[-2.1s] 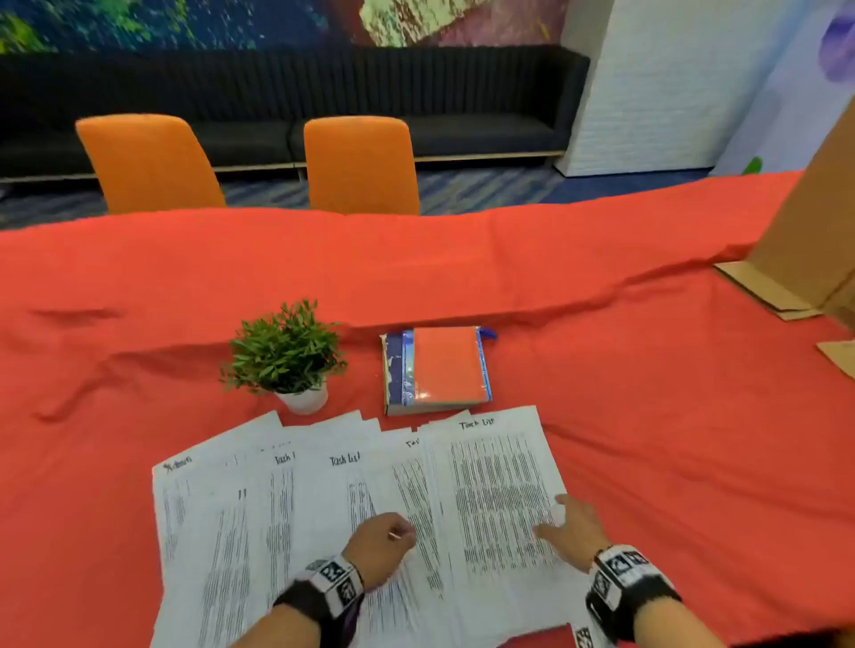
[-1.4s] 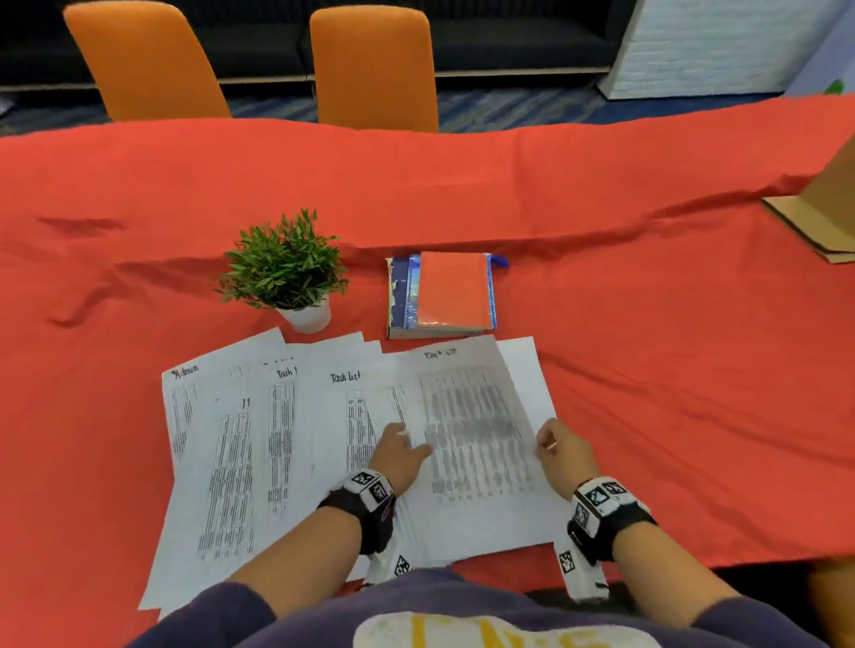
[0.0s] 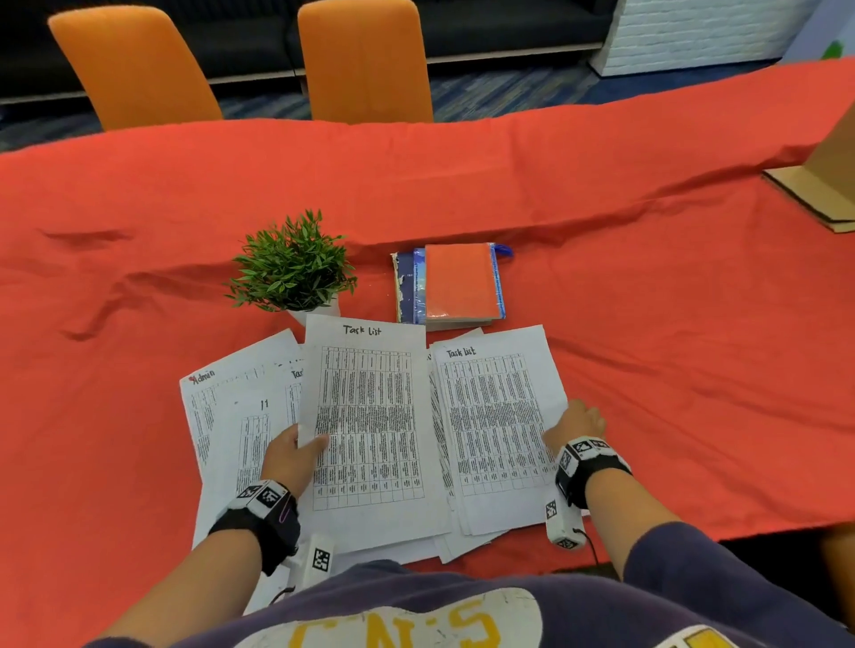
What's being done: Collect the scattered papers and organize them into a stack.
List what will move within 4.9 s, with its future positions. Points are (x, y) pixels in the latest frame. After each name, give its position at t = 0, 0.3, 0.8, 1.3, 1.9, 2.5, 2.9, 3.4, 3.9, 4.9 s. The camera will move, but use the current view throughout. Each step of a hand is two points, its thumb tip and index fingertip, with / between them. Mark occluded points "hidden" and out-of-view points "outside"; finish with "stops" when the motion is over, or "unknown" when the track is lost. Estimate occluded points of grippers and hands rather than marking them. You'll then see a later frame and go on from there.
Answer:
Task List sheet: (370, 428) (369, 426) (352, 409) hidden hidden hidden hidden hidden hidden hidden
Task List sheet: (498, 425) (488, 427) (506, 371) (402, 394) (344, 416) (328, 427) (322, 432) (319, 418) hidden hidden
Task List sheet: hidden (534, 366) (534, 366) (534, 366) (494, 431) (463, 439) (459, 435) (474, 360) (394, 379) (410, 416)
left hand: (325, 433)/(324, 428) (324, 431)/(324, 423) (307, 416)/(306, 408) (330, 377)/(354, 383) (298, 425)/(283, 417) (284, 433)/(263, 426) (277, 437)/(256, 433) (271, 423)/(267, 412) (307, 372)/(325, 376) (275, 438)/(277, 439)
right hand: (556, 437)/(570, 415) (552, 433)/(548, 416) (559, 372)/(554, 356) (456, 379)/(467, 371) (536, 442)/(559, 420) (509, 432)/(511, 418) (523, 431)/(509, 414) (530, 363)/(524, 353) (441, 384)/(446, 366) (449, 416)/(448, 409)

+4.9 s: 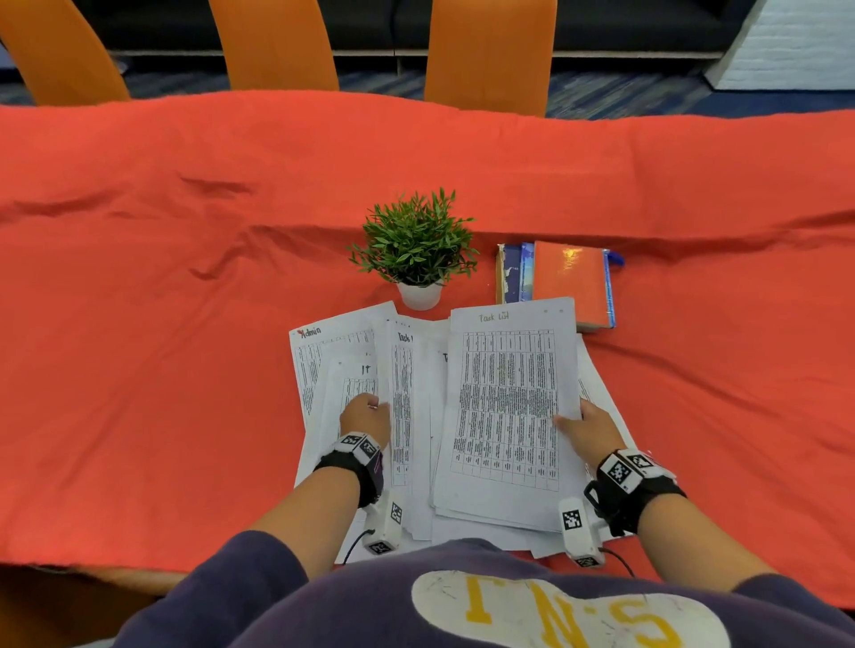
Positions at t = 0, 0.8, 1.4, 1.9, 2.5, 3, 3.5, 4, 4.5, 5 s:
Task List sheet: (510, 408) (543, 378) hidden hidden hidden hidden hidden hidden hidden hidden
Task List sheet: (417, 421) (410, 321) (525, 399) (536, 414) (548, 411) (569, 374) (551, 350) hidden hidden hidden
Task List sheet: (409, 361) (409, 361) (409, 361) (408, 425) (404, 370) (409, 349) (468, 411) (501, 384) (500, 338) (507, 372)
left hand: (381, 402)/(381, 403) (323, 313)/(330, 314) (449, 390)/(443, 375) (399, 430)/(386, 414) (361, 375)/(354, 386) (341, 326)/(344, 323) (403, 378)/(412, 374) (449, 402)/(427, 377) (451, 370)/(433, 335) (457, 358)/(442, 336)
right hand: (556, 415)/(554, 408) (581, 394)/(581, 375) (599, 373)/(570, 371) (581, 417)/(579, 396) (595, 420)/(594, 400) (614, 387)/(613, 363) (591, 390)/(588, 362) (589, 377)/(563, 385) (561, 382)/(560, 364) (551, 371)/(556, 351)

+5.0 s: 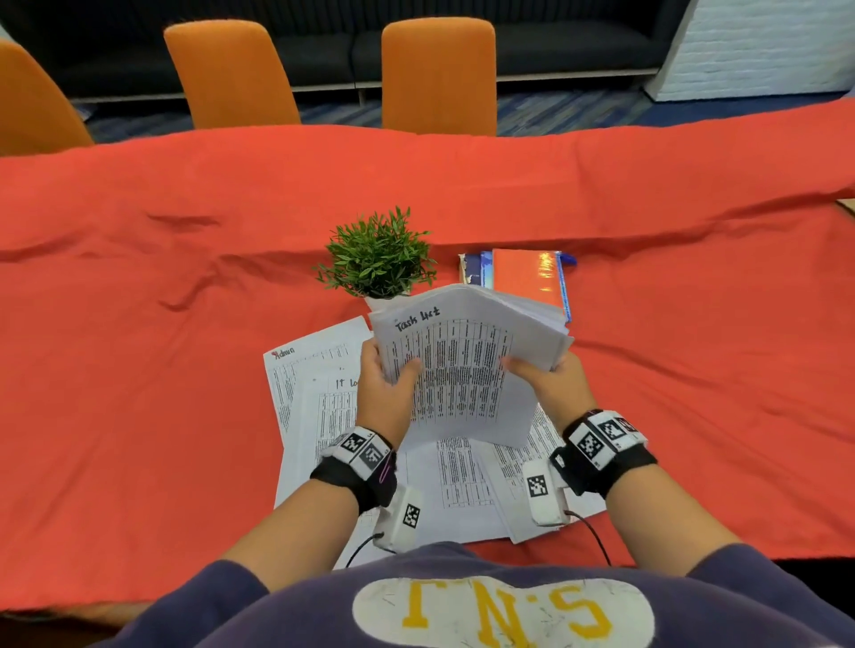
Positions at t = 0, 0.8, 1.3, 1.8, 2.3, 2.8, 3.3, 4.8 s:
Task List sheet: (465, 367) (435, 298) (483, 341) (467, 383) (469, 385) (471, 383) (473, 342) (427, 356)
left hand: (416, 357)/(400, 338) (371, 295)/(337, 304) (369, 364)/(367, 338) (407, 389)/(395, 372) (403, 387)/(386, 371) (408, 385)/(395, 375) (440, 315)/(426, 321) (375, 381)/(366, 363)
right hand: (502, 361)/(507, 344) (523, 365)/(527, 346) (552, 367)/(560, 345) (532, 395)/(538, 377) (536, 395)/(542, 375) (529, 405)/(536, 388) (499, 323)/(506, 327) (469, 391)/(471, 378)

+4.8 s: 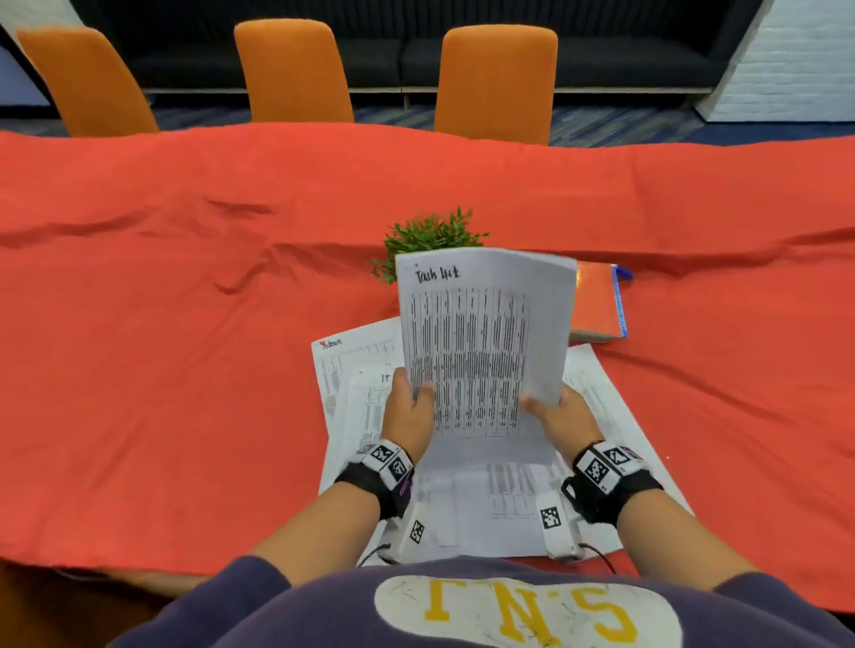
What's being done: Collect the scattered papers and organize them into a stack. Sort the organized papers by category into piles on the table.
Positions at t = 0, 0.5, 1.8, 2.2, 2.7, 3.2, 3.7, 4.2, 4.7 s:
Task List sheet: (481, 358) (229, 430) (229, 450) stops
Task List sheet: (488, 492) (488, 492) (455, 396) (460, 454) (441, 444) (452, 366) (480, 410) (533, 423) (541, 436)
I.T sheet: (601, 414) (601, 414) (601, 414) (553, 431) (563, 432) (589, 372) hidden hidden hidden
IT Logs sheet: hidden hidden hidden hidden hidden hidden hidden (447, 408) (463, 422)
left hand: (428, 378)/(418, 360) (186, 446)/(170, 439) (432, 395)/(427, 411) (392, 415)/(393, 409) (382, 415)/(380, 401) (395, 341)/(396, 334) (421, 378)/(407, 363) (434, 425)/(427, 407) (449, 421)/(441, 426)
right hand: (520, 398)/(521, 385) (301, 434)/(304, 424) (426, 414)/(427, 421) (581, 429)/(607, 418) (607, 443)/(607, 437) (604, 406)/(605, 391) (558, 381)/(531, 390) (577, 434)/(575, 414) (590, 446)/(590, 423)

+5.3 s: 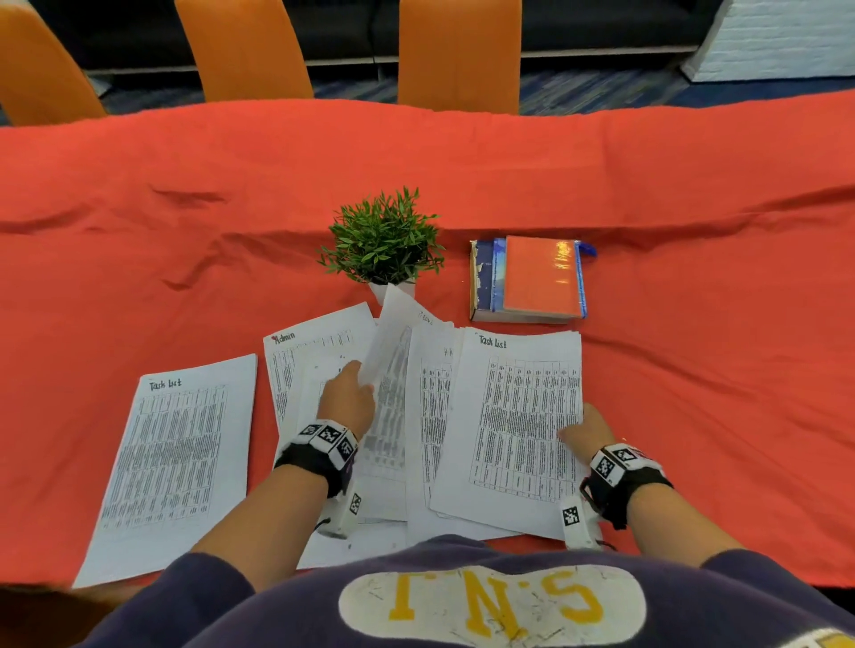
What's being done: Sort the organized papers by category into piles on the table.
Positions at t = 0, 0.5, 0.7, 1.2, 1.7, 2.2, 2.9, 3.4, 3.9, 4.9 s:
Task List sheet: (514, 428) (530, 408) (547, 383) hidden hidden hidden hidden hidden hidden hidden
IT Logs sheet: (387, 394) (351, 282) (406, 317) (475, 408) (506, 414) (509, 405) (481, 405) (570, 353) (529, 377) hidden
sheet with yellow heading: (430, 414) (430, 414) (430, 414) (430, 414) (430, 414) (392, 429) (359, 434) (338, 346) (408, 399) (447, 423)
IT Logs sheet: (310, 401) (310, 401) (310, 401) (310, 401) (310, 401) (310, 401) (273, 409) (253, 245) hidden hidden
H.R sheet: hidden hidden hidden hidden hidden hidden hidden (336, 490) (338, 470) (342, 441)
left hand: (364, 382)/(367, 373) (268, 290)/(278, 277) (337, 329)/(342, 311) (405, 384)/(398, 371) (410, 425)/(393, 406) (358, 417)/(348, 415) (344, 423)/(348, 423) (287, 320)/(297, 306) (353, 362)/(347, 340) (316, 436)/(297, 417)
right hand: (565, 436)/(565, 420) (589, 417)/(581, 395) (576, 402)/(572, 375) (558, 371)/(527, 380) (559, 424)/(557, 402) (558, 419)/(559, 399) (528, 420)/(528, 396) (605, 389)/(601, 363) (523, 390)/(512, 370) (505, 414)/(505, 396)

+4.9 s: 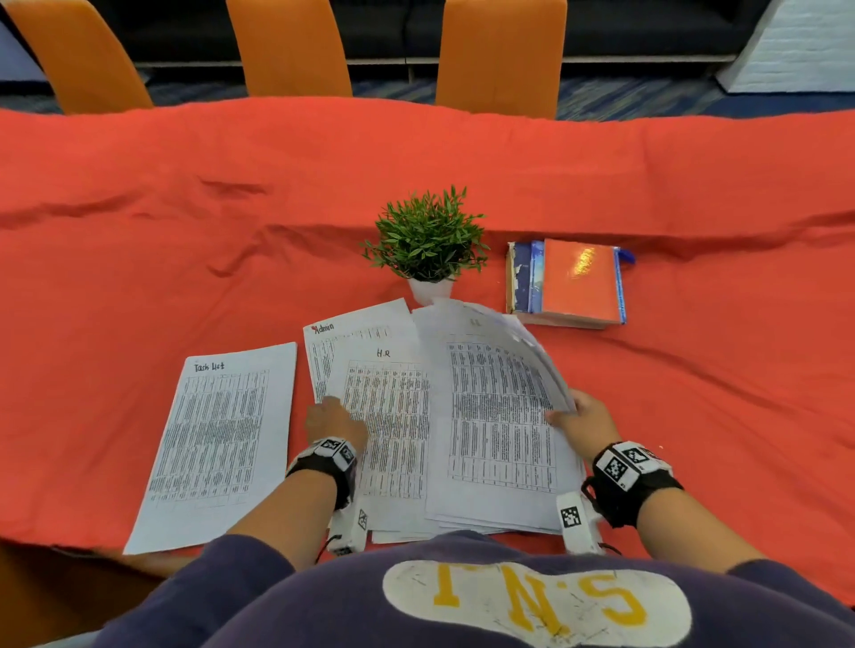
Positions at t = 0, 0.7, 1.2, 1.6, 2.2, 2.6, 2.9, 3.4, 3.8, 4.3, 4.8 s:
sheet with yellow heading: (501, 417) (537, 403) (596, 367) hidden hidden hidden hidden hidden hidden hidden hidden
H.R sheet: (385, 430) (410, 411) (472, 353) (499, 383) (499, 355) (495, 361) (498, 359) (513, 357) (494, 323) (488, 288) (501, 359)
left hand: (356, 425)/(337, 405) (358, 381)/(367, 380) (406, 329)/(408, 319) (437, 359)/(418, 347) (437, 358)/(423, 324) (437, 338)/(413, 317) (441, 331)/(425, 299) (447, 331)/(431, 313) (425, 279)/(420, 258) (396, 289)/(386, 276) (404, 371)/(400, 348)
right hand: (547, 414)/(546, 397) (578, 413)/(585, 400) (599, 384)/(603, 363) (583, 354)/(552, 366) (536, 373)/(544, 341) (530, 361)/(535, 336) (532, 353)/(541, 322) (538, 347)/(549, 315) (552, 363)/(554, 349) (561, 359)/(559, 339) (575, 377)/(583, 352)

